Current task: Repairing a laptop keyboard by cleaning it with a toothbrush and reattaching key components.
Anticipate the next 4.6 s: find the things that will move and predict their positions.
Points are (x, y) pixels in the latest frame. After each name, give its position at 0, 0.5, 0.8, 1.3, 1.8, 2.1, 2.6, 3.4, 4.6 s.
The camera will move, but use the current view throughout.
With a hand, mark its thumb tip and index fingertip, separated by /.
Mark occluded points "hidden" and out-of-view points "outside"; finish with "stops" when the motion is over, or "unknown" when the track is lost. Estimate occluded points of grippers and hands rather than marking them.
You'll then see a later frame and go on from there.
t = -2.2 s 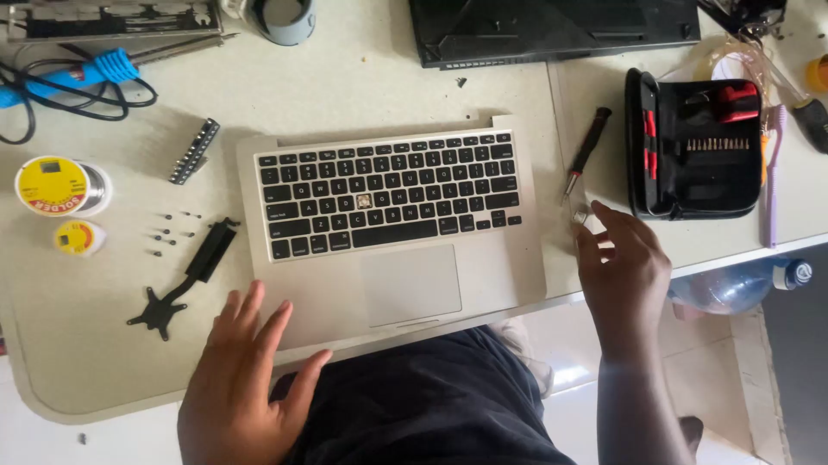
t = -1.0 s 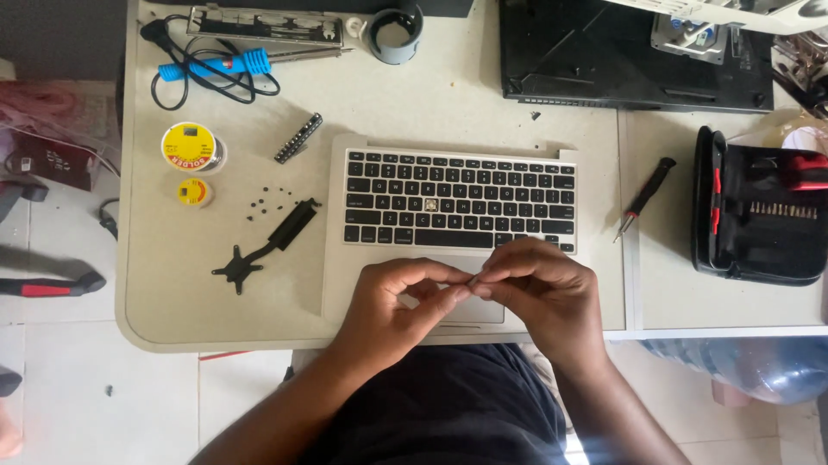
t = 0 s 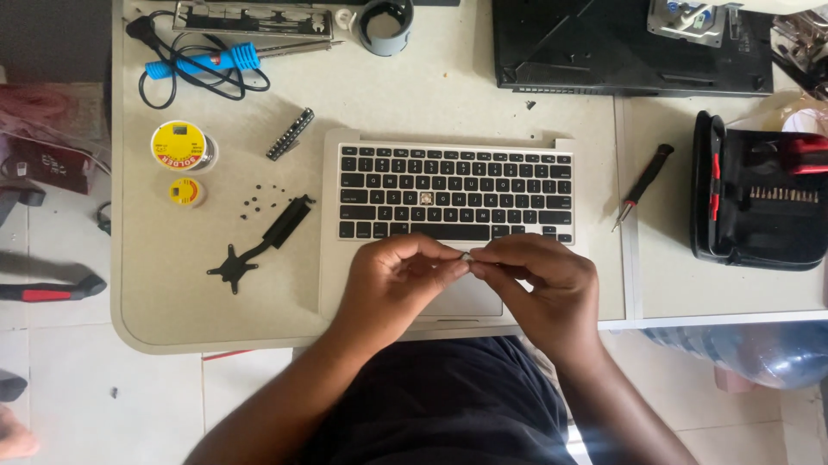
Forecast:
small white plastic key hinge clip: (467, 258) (473, 229) (471, 221) (465, 117) (459, 135) (457, 142) (455, 152) (452, 149) (453, 144)
left hand: (466, 271)/(464, 257) (460, 239)/(462, 225) (459, 229)/(457, 212) (450, 128)/(456, 108) (446, 143)/(458, 115) (455, 152)/(456, 120) (461, 169)/(454, 136) (453, 165)/(451, 135) (444, 146)/(448, 142)
right hand: (473, 268)/(478, 252) (478, 241)/(487, 231) (487, 229)/(494, 225) (470, 129)/(480, 118) (470, 152)/(475, 136) (472, 157)/(475, 140) (470, 169)/(472, 154) (464, 166)/(469, 147) (462, 159)/(467, 131)

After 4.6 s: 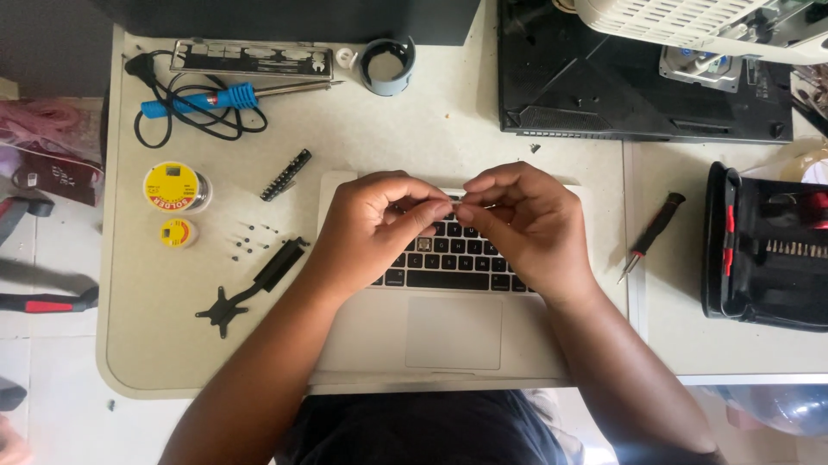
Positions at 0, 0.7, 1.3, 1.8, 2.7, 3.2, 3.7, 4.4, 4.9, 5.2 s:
small white plastic key hinge clip: (454, 201) (455, 204) (458, 220) (459, 228) hidden hidden hidden hidden (454, 204) (471, 208)
left hand: (444, 207)/(449, 201) (447, 203)/(452, 205) (448, 214)/(455, 224) (453, 223)/(456, 232) (419, 232)/(431, 251) (440, 252)/(440, 246) (449, 255)/(450, 246) (458, 268)/(461, 253) (452, 215)/(455, 209) (459, 220)/(463, 215)
right hand: (463, 215)/(469, 188) (455, 223)/(456, 195) (458, 221)/(465, 210) (464, 233)/(467, 232) (490, 269)/(485, 268) (499, 259)/(498, 263) (505, 257)/(506, 259) (490, 256)/(492, 254) (463, 206)/(466, 200) (476, 213)/(479, 206)

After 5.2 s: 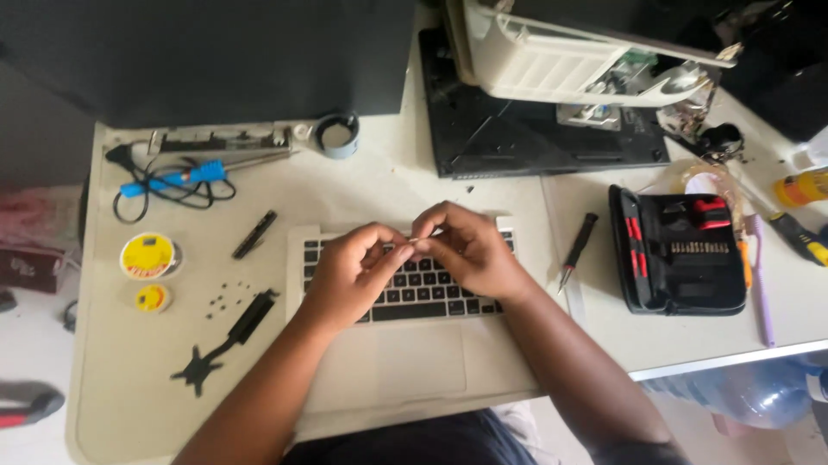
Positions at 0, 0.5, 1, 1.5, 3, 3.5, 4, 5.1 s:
small white plastic key hinge clip: (414, 242) (417, 246) (419, 248) (409, 237) (410, 247) (418, 272) (420, 289) (428, 301)
left hand: (405, 252)/(409, 248) (407, 253)/(408, 250) (409, 250)/(406, 250) (408, 248)/(403, 229) (396, 251)/(397, 243) (405, 274)/(410, 268) (406, 294)/(410, 290) (413, 310)/(414, 306)
right hand: (418, 244)/(419, 238) (421, 256)/(425, 248) (424, 260)/(425, 251) (413, 251)/(417, 237) (421, 249)/(430, 241) (432, 279)/(442, 268) (431, 300)/(436, 289) (441, 307)/(440, 301)

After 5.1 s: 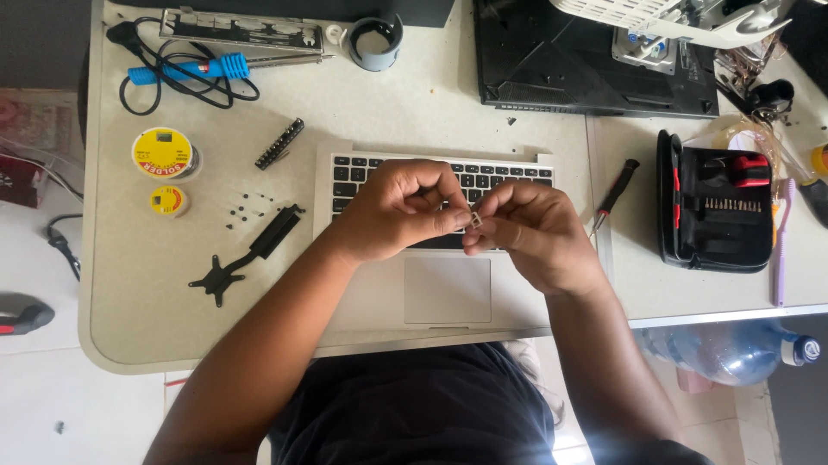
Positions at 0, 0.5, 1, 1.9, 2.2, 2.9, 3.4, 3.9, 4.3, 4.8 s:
small white plastic key hinge clip: (475, 220) (474, 208) (462, 179) (472, 223) (469, 222) (492, 230) (497, 234) (498, 243) (501, 236) (507, 240)
left hand: (462, 225)/(464, 220) (460, 218)/(462, 212) (450, 186)/(452, 183) (355, 224)/(352, 230) (357, 216)/(356, 224) (482, 243)/(484, 230) (486, 245)/(492, 227) (488, 261)/(494, 245) (493, 252)/(493, 235) (498, 259)/(498, 243)
right hand: (485, 228)/(484, 222) (481, 222)/(480, 211) (470, 191)/(473, 176) (474, 230)/(482, 211) (473, 231)/(479, 213) (493, 236)/(512, 212) (494, 248)/(510, 223) (498, 259)/(519, 223) (498, 245)/(513, 240) (516, 237)/(517, 257)

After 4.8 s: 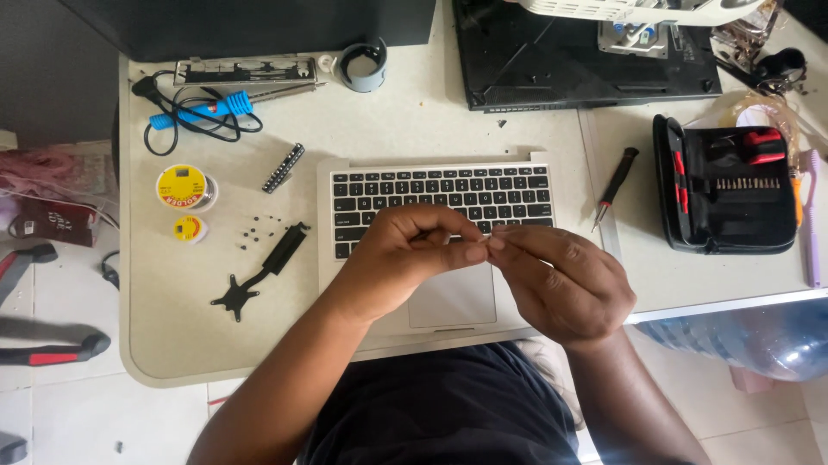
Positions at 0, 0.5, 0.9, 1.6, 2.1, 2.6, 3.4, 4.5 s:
small white plastic key hinge clip: (486, 238) (494, 251) (497, 248) (495, 253) (501, 240) (509, 236) (518, 234) (507, 238)
left hand: (482, 257)/(482, 241) (485, 264)/(490, 257) (480, 257)/(491, 257) (481, 252)/(484, 249) (492, 245)/(489, 246) (498, 251)/(495, 249) (502, 247)/(500, 243) (499, 247)/(493, 248)
right hand: (492, 234)/(493, 252) (495, 262)/(503, 266) (500, 258)/(509, 245) (512, 250)/(507, 242) (512, 251)/(520, 241) (524, 244)/(525, 231) (527, 246)/(536, 236) (514, 258)/(527, 240)

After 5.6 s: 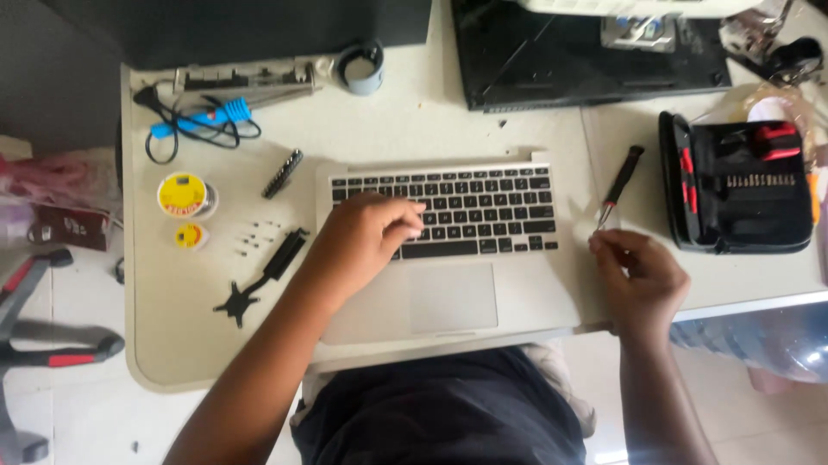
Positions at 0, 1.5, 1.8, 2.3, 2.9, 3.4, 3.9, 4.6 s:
left hand: (414, 226)/(418, 228) (384, 219)/(412, 218) (416, 226)/(393, 217) (395, 216)/(408, 222) (378, 227)/(411, 225) (386, 224)/(408, 226) (392, 231)/(410, 225) (396, 233)/(412, 220)

